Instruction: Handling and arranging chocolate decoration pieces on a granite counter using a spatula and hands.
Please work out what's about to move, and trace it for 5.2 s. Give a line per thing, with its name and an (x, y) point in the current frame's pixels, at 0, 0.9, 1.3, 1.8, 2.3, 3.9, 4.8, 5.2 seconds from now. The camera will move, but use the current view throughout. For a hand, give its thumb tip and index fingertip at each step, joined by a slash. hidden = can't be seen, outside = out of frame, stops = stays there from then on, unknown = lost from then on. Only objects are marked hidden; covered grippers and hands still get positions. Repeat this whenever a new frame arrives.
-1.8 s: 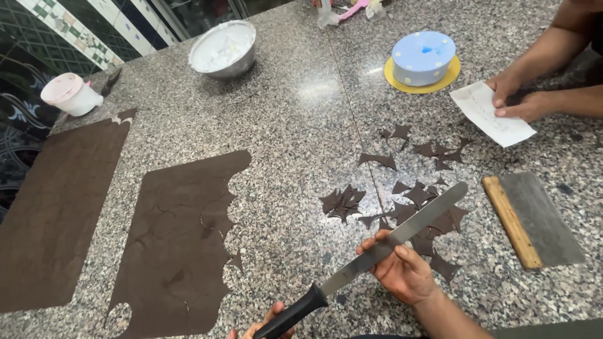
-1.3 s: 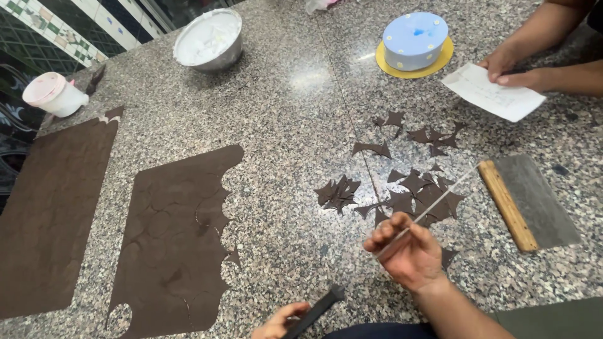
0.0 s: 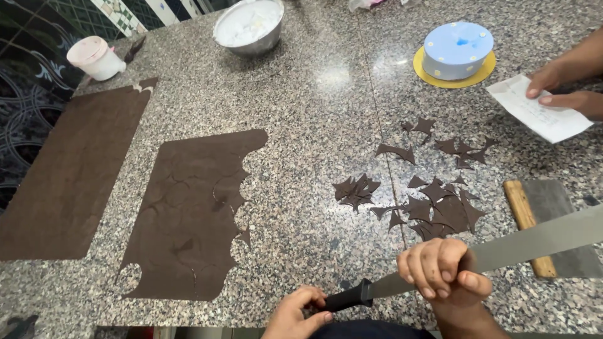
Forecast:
long metal spatula with black handle: (462, 262) (465, 260) (394, 218) (414, 237) (436, 234) (417, 247) (343, 264) (225, 291)
left hand: (329, 318)/(319, 308) (339, 316)/(328, 313) (332, 312)/(326, 319) (322, 303)/(319, 304) (327, 308)/(325, 298) (346, 304)/(337, 283) outside outside
right hand: (467, 277)/(454, 278) (448, 273)/(440, 282) (465, 225)/(399, 194) (443, 230)/(411, 209) (439, 236)/(419, 219) (484, 214)/(469, 220) (374, 262)/(341, 261) outside

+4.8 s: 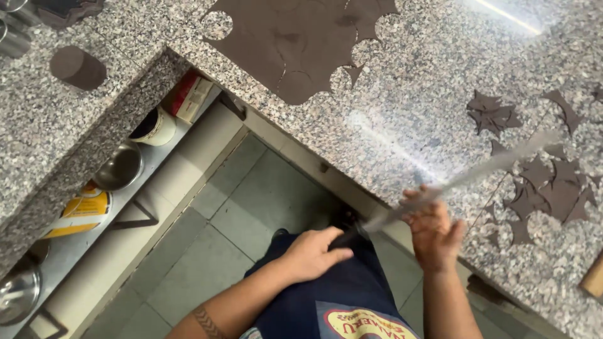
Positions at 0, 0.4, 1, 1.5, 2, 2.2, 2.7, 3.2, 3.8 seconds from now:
long metal spatula with black handle: (429, 198) (302, 131) (321, 151) (345, 142) (398, 160) (411, 144) (436, 149) (467, 107) (422, 116)
small triangular chocolate shard: (353, 73) (353, 73) (377, 89) (405, 82) (475, 109) hidden hidden hidden hidden
small pile of chocolate shards: (493, 113) (493, 113) (493, 113) (493, 113) (493, 113) (493, 113) (524, 135) (581, 185) hidden
left hand: (348, 259)/(343, 245) (265, 208)/(260, 178) (278, 207)/(279, 178) (300, 206)/(301, 185) (338, 208)/(341, 186) (338, 194)/(346, 170) (370, 173)/(387, 148) (392, 135)/(406, 113) (382, 180)/(380, 153)
right hand: (466, 224)/(422, 189) (356, 249)/(345, 249) (363, 265)/(360, 265) (374, 256)/(368, 256) (378, 258)/(372, 256) (378, 264)/(372, 262) (354, 267)/(351, 266) (361, 295)/(356, 290) (401, 297)/(393, 295)

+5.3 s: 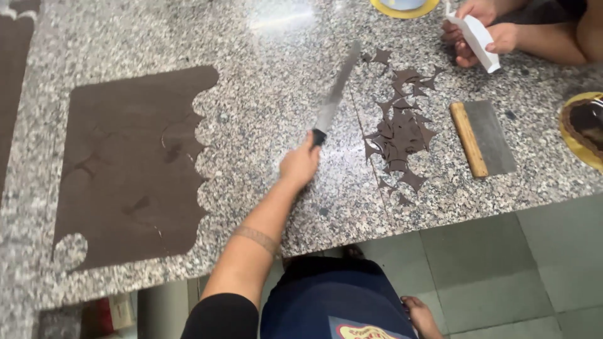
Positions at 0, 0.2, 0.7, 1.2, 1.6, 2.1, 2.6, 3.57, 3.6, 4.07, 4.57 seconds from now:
long metal spatula with black handle: (332, 102) (357, 123) (366, 155) (361, 186) (367, 207) (310, 191) (293, 203) (264, 197) (263, 195) (264, 186) (275, 154)
loose cluster of chocolate offcuts: (378, 58) (409, 71) (425, 67) (425, 67) (425, 67) (425, 67) (425, 67) hidden hidden hidden hidden
left hand: (317, 150)/(309, 133) (325, 171)/(323, 151) (318, 222)/(318, 204) (323, 270)/(319, 250) (343, 306)/(334, 285) (320, 284)/(309, 270) (306, 288)/(296, 273) (263, 278)/(258, 261) (261, 277)/(257, 260) (256, 246)/(256, 232) (270, 221)/(254, 198)
right hand: (405, 297)/(399, 296) (399, 291)/(395, 291) (382, 182)/(374, 183) (377, 147)/(374, 154) (432, 128)/(432, 124) (348, 233)/(340, 198) (354, 212)/(353, 180) (328, 173)/(336, 148) (338, 163)/(348, 138) (292, 261)/(284, 242) (372, 259)/(371, 252)

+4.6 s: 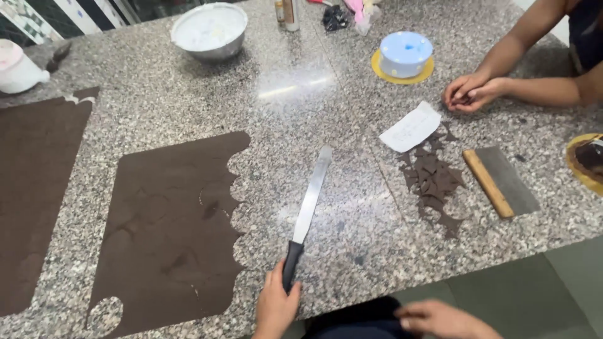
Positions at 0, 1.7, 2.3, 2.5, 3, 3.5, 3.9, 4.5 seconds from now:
long metal spatula with black handle: (305, 217) (306, 213) (293, 204) (297, 211) (302, 215) (292, 193) (305, 167) (305, 167)
white handwritten paper note: (411, 128) (357, 209) (336, 228) (336, 228) (339, 228) (340, 242) (352, 246) (353, 255)
right hand: (409, 326)/(405, 318) (365, 231)/(366, 224) (382, 247)/(383, 236) (378, 236)/(384, 222) (366, 234)/(369, 215) (366, 231)/(365, 222) (370, 236)/(365, 226) (371, 237)/(363, 220)

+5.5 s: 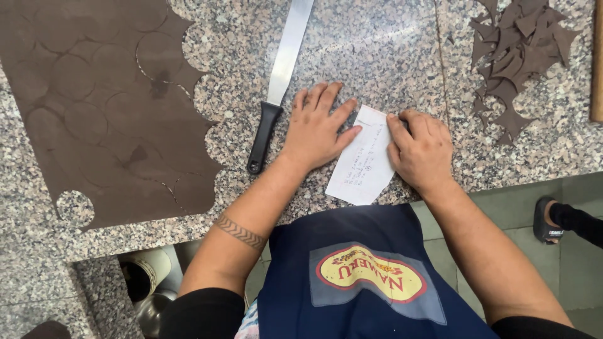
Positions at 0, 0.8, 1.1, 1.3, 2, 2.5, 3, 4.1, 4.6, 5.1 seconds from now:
white handwritten paper note: (363, 157) (363, 157) (361, 158) (361, 159) (363, 155) (363, 153) (400, 152) (374, 73) stops
left hand: (357, 128)/(354, 100) (373, 133)/(372, 99) (371, 136)/(374, 109) (369, 135)/(373, 108) (362, 135)/(368, 110) (361, 133)/(367, 108) (366, 121)/(372, 91) unknown
right hand: (395, 137)/(390, 116) (396, 138)/(391, 116) (397, 133)/(390, 117) (400, 136)/(392, 120) (423, 145)/(412, 125) (399, 143)/(411, 118) (425, 147)/(444, 120) unknown

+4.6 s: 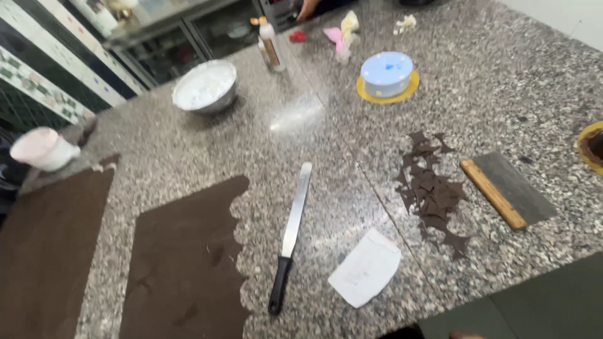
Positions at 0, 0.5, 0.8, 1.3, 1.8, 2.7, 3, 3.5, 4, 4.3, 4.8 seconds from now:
long metal spatula with black handle: (291, 234) (291, 234) (291, 234) (325, 215) (327, 272) (370, 319) (391, 298) (395, 299) (384, 306) (381, 306) (373, 302)
white handwritten paper note: (366, 268) (366, 268) (366, 268) (366, 268) (368, 274) (386, 238) (372, 240) (365, 256) (380, 236) (385, 228) (382, 228)

